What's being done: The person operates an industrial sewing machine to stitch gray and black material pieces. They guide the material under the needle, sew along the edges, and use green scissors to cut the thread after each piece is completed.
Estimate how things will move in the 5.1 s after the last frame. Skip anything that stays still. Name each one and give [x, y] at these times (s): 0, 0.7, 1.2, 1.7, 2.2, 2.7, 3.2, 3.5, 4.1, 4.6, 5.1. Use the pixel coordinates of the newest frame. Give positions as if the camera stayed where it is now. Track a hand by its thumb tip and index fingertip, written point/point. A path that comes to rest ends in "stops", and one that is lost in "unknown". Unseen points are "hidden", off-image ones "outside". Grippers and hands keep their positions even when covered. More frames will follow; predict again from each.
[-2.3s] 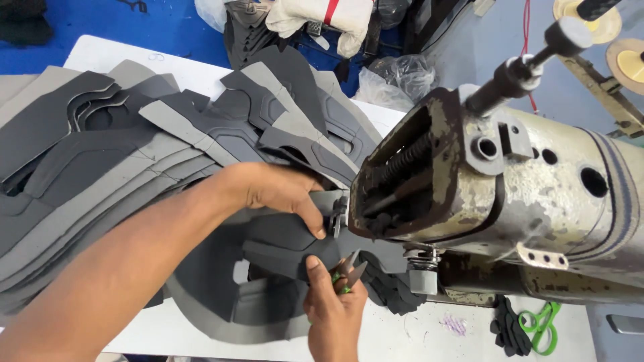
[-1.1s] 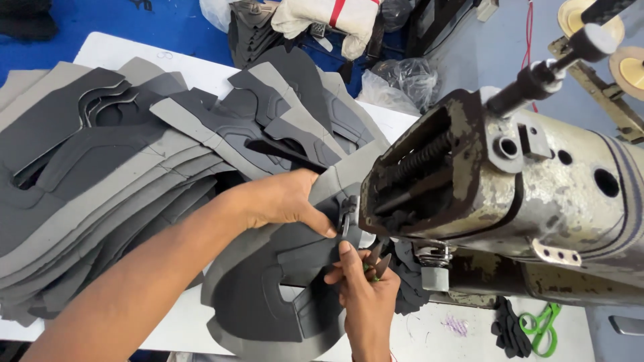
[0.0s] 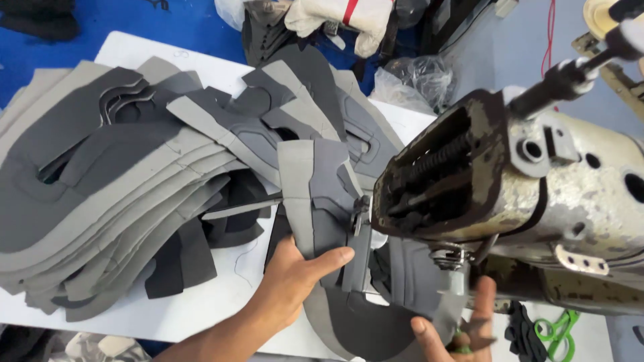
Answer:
green thread snips: [461, 340] [455, 352] [436, 357] [438, 359] [436, 351] [438, 313] [380, 345] [365, 345] hidden hidden [299, 333]
gray and black shoe upper: [357, 263] [369, 268] [378, 270] [381, 268] [376, 261] [365, 235] [364, 227] [363, 225] [349, 221] [334, 223] [352, 234]
gray and black shoe upper: [257, 204] [257, 204] [257, 204] [257, 204] [257, 204] [257, 204] [257, 204] [257, 204] [225, 145] [206, 137] [279, 110]
left hand: [346, 255]/[347, 237] [352, 255]/[349, 241] [351, 265]/[342, 230] [350, 269]/[343, 235] [349, 257]/[342, 221] [348, 237]/[352, 207] [337, 227]/[334, 194] [297, 190]/[272, 135] [249, 195]/[229, 157] [241, 196]/[226, 158] [253, 133]/[258, 95]
right hand: [422, 325]/[488, 290] [413, 330]/[479, 306] [403, 324]/[428, 295] [398, 322]/[424, 291] [399, 318]/[426, 289] [404, 288]/[418, 271] [405, 307]/[373, 307] [375, 317]/[360, 314] [281, 254]/[281, 260] [252, 207]/[250, 230] [274, 325]/[292, 291]

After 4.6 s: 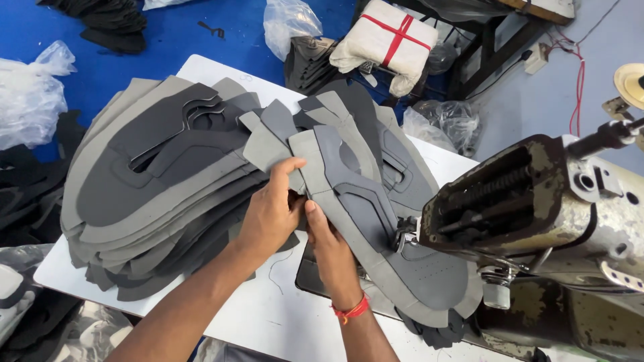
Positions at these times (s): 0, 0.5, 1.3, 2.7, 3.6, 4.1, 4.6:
green thread snips: hidden [356, 316] [491, 266] [499, 306] [520, 288] [512, 330] outside
gray and black shoe upper: [377, 231] [392, 243] [369, 255] [364, 156] [331, 196] stops
gray and black shoe upper: [292, 141] [352, 126] [339, 122] stops
left hand: [303, 196]/[299, 161] [325, 142]/[336, 111] [394, 238]/[395, 230] [366, 181]/[359, 180] [413, 233]/[419, 216] [410, 220]/[416, 209] [394, 360]/[390, 356]
right hand: [313, 206]/[307, 227] [315, 319]/[334, 290] [427, 267]/[432, 261] [439, 293]/[432, 280] [415, 264]/[429, 265] [415, 285]/[414, 292] outside

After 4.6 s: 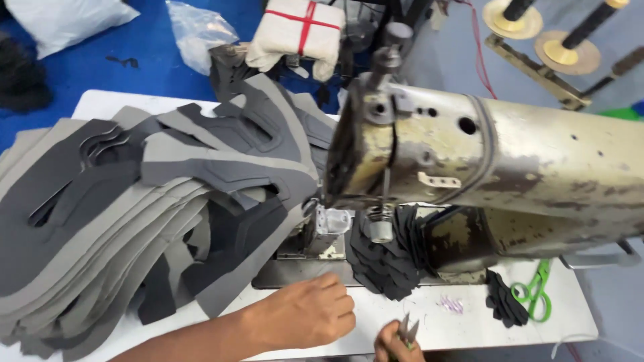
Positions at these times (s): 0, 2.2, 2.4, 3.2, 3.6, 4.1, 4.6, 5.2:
green thread snips: [408, 335] [366, 298] stops
large green scissors: [534, 293] hidden [429, 293] [409, 277] stops
left hand: [334, 322]/[330, 320] [346, 276]/[346, 280] [335, 274]/[334, 278] [314, 288]/[311, 285] [304, 247]/[306, 240] [308, 218]/[304, 208] stops

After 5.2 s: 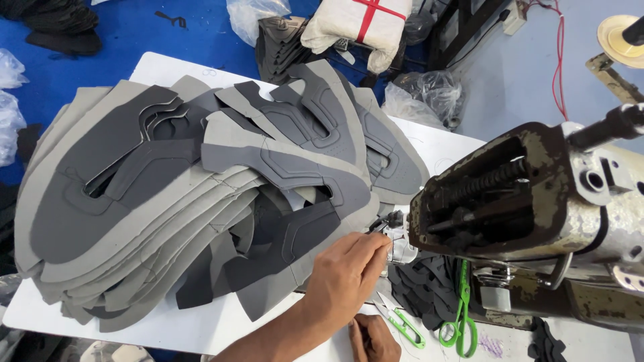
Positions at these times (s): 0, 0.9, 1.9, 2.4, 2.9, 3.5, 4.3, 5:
gray and black shoe upper: [304, 199] [304, 199] [304, 199] [316, 196] [351, 198] [350, 245] [351, 245] [363, 221]
left hand: [387, 251]/[385, 243] [397, 260]/[395, 228] [341, 250]/[358, 234] [322, 206]/[308, 207] [374, 177]/[371, 165] [383, 251]/[382, 241] [379, 241]/[382, 229] [379, 230]/[385, 222]
right hand: [353, 321]/[355, 318] [419, 292]/[419, 285] [497, 291]/[501, 280] [433, 314]/[428, 306] [415, 258]/[421, 247] [416, 277]/[423, 270] [417, 267]/[423, 261] [408, 267]/[415, 262]

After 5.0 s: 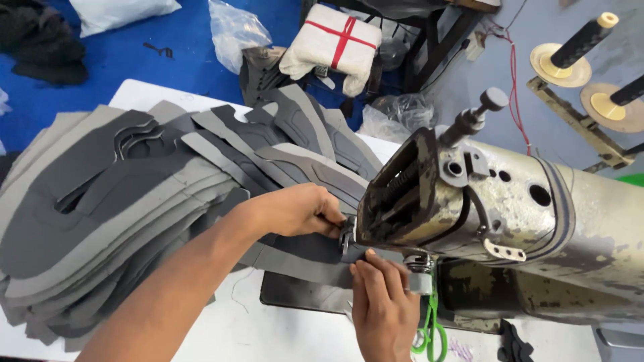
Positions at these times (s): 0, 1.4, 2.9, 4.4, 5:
gray and black shoe upper: [317, 226] [339, 261] [335, 253] [339, 213] [333, 216]
left hand: [333, 235]/[339, 227] [332, 284]/[328, 246] [324, 270]/[319, 226] [332, 207]/[352, 176] [325, 226]/[326, 208]
right hand: [356, 266]/[362, 260] [383, 310]/[387, 290] [369, 280]/[370, 272] [428, 261]/[428, 250] [381, 261]/[383, 253]

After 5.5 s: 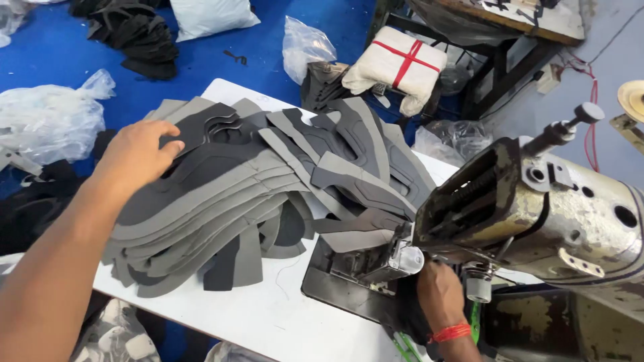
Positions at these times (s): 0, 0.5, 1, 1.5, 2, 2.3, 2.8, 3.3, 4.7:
gray and black shoe upper: [186, 166] [196, 170] [272, 225] [434, 353] [376, 340] [369, 345] [366, 340] [372, 340] [340, 330]
small black overlay piece: hidden [489, 353] outside outside [387, 359] [377, 357] outside outside [343, 303]
left hand: [181, 146]/[176, 133] [191, 164]/[149, 140] [174, 296]/[178, 226] outside/[382, 358] outside/[368, 340] outside/[370, 342] outside/[368, 361] outside/[356, 347] [333, 350]/[330, 312]
right hand: [429, 274]/[430, 273] outside/[500, 356] outside outside outside/[403, 354] outside/[386, 346] outside/[389, 357] outside/[419, 337] [355, 305]/[362, 270]

